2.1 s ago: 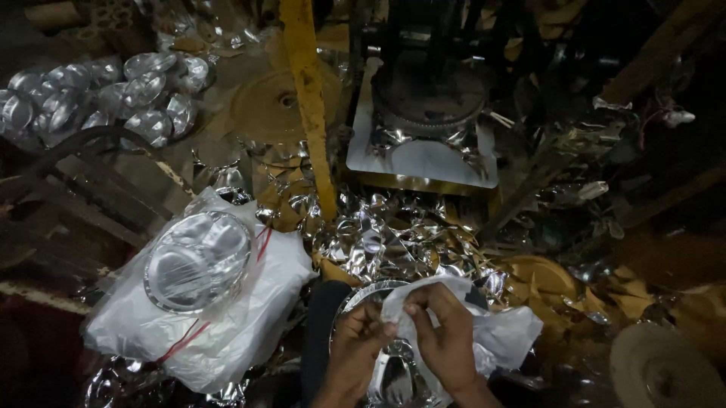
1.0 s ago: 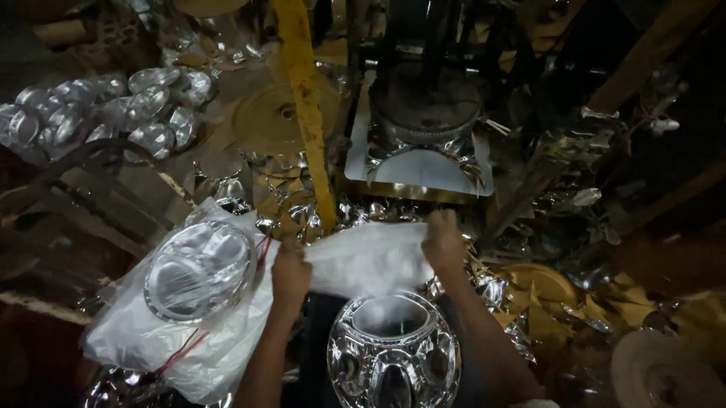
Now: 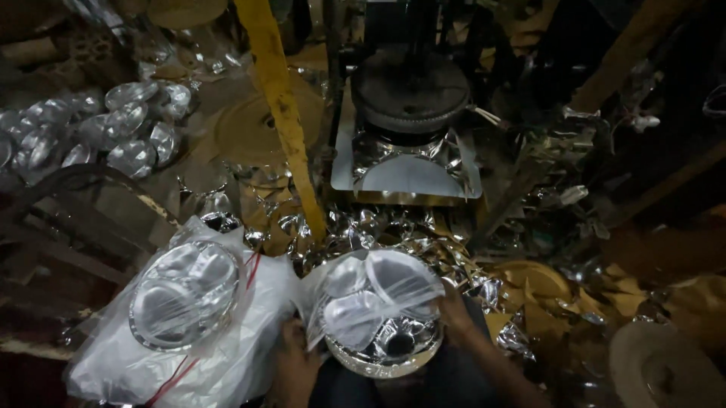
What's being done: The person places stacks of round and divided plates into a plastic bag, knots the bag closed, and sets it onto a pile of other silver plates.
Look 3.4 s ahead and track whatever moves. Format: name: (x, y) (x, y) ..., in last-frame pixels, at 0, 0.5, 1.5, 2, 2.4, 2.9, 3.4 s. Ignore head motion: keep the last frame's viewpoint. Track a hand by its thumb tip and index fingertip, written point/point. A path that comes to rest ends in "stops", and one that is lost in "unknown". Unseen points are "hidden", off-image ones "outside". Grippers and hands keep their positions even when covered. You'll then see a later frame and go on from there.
clear plastic bag: (369, 289) (388, 317) (374, 333) (366, 342) (387, 345) (381, 331) (417, 338)
stack of divided silver plates: (380, 314) (408, 337) (375, 335) (353, 334) (383, 336) (387, 323) (427, 344)
divided silver plate: hidden hidden (297, 256) (181, 289) stops
left hand: (316, 345)/(302, 326) (358, 376)/(341, 332) unknown
right hand: (433, 298)/(433, 279) (470, 320)/(468, 305) (294, 313)/(285, 297) (374, 352)/(377, 331) (416, 363)/(409, 368) (441, 350)/(432, 347) (501, 331)/(493, 319)

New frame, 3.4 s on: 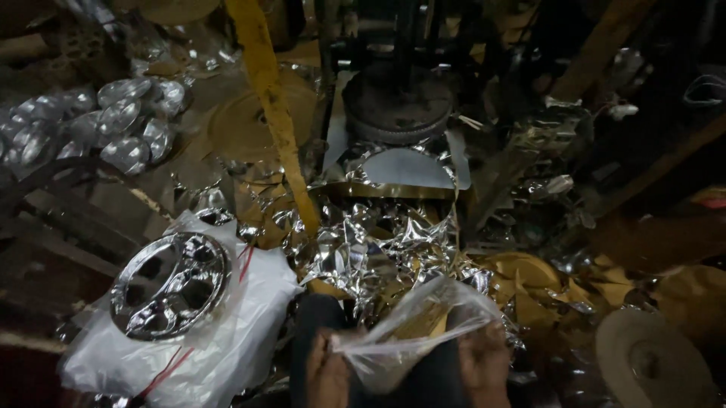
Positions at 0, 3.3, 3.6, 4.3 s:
clear plastic bag: (408, 331) (334, 335) (347, 335) (351, 296)
stack of divided silver plates: (408, 334) (348, 336) (355, 336) (331, 294)
right hand: (492, 323)/(484, 311) (390, 281)/(379, 266) (422, 309)/(418, 290) (355, 357)/(349, 347)

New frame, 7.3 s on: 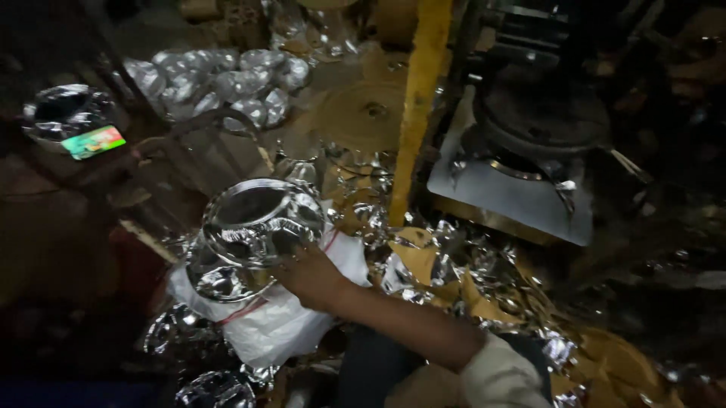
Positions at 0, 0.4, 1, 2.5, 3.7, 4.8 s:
clear plastic bag: hidden (447, 398) outside (412, 369) (463, 376) (407, 371)
stack of divided silver plates: hidden (447, 404) outside (420, 374) (457, 380) (407, 374)
right hand: (300, 292)/(281, 273) outside/(451, 365) outside (464, 375)/(464, 374) outside (505, 238)/(510, 223)

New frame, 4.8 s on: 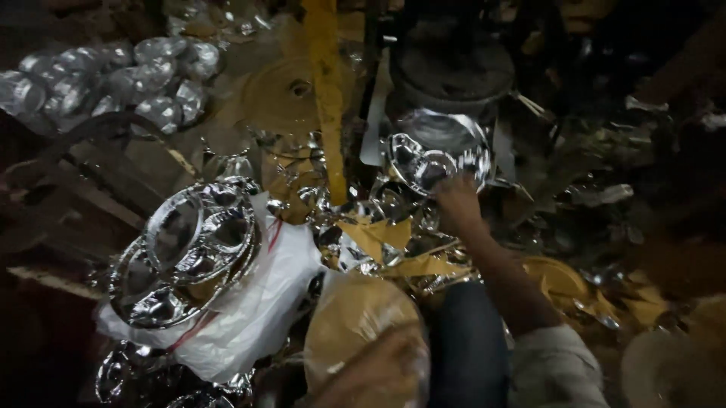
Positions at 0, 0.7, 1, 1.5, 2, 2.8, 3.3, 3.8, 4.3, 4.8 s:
clear plastic bag: (365, 334) (349, 351) (368, 346) (382, 348) (377, 346) (381, 359) (401, 335) (384, 352) (440, 375) (441, 360)
stack of divided silver plates: (365, 338) (349, 351) (368, 346) (378, 346) (374, 346) (377, 359) (401, 335) (384, 352) (440, 378) (447, 363)
divided silver plate: (438, 153) (200, 224) stops
divided silver plate: hidden hidden hidden hidden hidden hidden hidden (440, 136) (440, 136) (318, 210)
left hand: (415, 351)/(418, 347) (420, 361)/(420, 355) (408, 306)/(409, 298) (407, 307)/(408, 304) (393, 304)/(389, 308) (404, 323)/(401, 319) (394, 312)/(391, 304) (376, 352)/(372, 347) (393, 386)/(391, 382) (395, 378)/(396, 375)
right hand: (434, 196)/(435, 181) (288, 293)/(271, 275) (404, 335)/(401, 306) (420, 328)/(411, 310) (414, 304)/(415, 289) (412, 348)/(415, 310) (425, 369)/(425, 349) (407, 360)/(392, 339) (423, 237)/(430, 217) (322, 268)/(314, 258)

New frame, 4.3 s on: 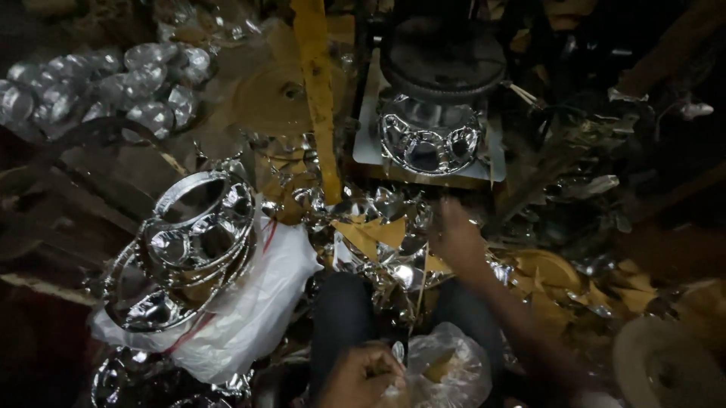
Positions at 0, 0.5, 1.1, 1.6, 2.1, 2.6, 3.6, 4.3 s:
clear plastic bag: (445, 368) (446, 354) (417, 348) (396, 327) (410, 311) (411, 313) (381, 336) (392, 323)
stack of divided silver plates: (445, 372) (451, 358) (417, 352) (396, 327) (413, 309) (411, 308) (381, 339) (392, 326)
divided silver plate: (431, 136) (323, 206) (196, 228) stops
left hand: (398, 379)/(396, 376) (400, 372)/(401, 370) (356, 374)/(369, 337) (354, 286)/(345, 253) (346, 300)/(334, 284) (351, 311)/(337, 281) (345, 328)/(342, 322) (350, 321)/(341, 317)
right hand: (427, 233)/(433, 212) (326, 264)/(318, 254) (383, 357)/(350, 321) (446, 293)/(442, 269) (474, 298)/(478, 275) (498, 319)/(482, 304) (398, 310)/(408, 301) (451, 295)/(442, 285)

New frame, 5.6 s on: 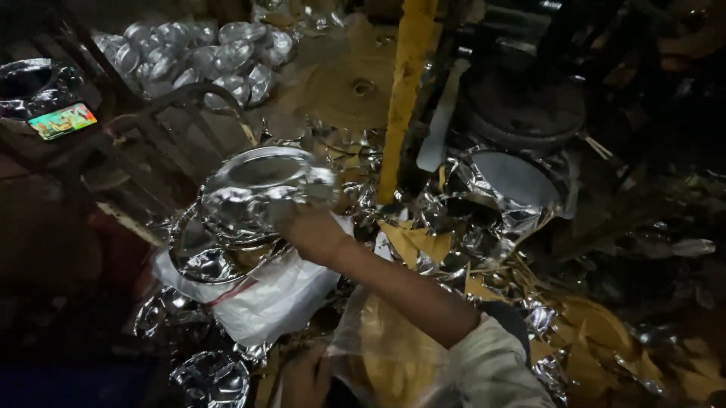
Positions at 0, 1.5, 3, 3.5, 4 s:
clear plastic bag: (391, 346) (417, 333) (403, 348) (437, 372) (469, 394)
stack of divided silver plates: (397, 349) (417, 331) (402, 352) (436, 376) (468, 399)
divided silver plate: (268, 195) (244, 213) stops
divided silver plate: hidden hidden hidden (522, 135) (463, 274)
left hand: (328, 354)/(329, 341) (368, 240)/(377, 242) (452, 367)/(455, 353) unknown
right hand: (302, 254)/(281, 233) (407, 403)/(410, 400) (459, 369)/(453, 330) (492, 187)/(518, 151) (448, 320)/(448, 305)

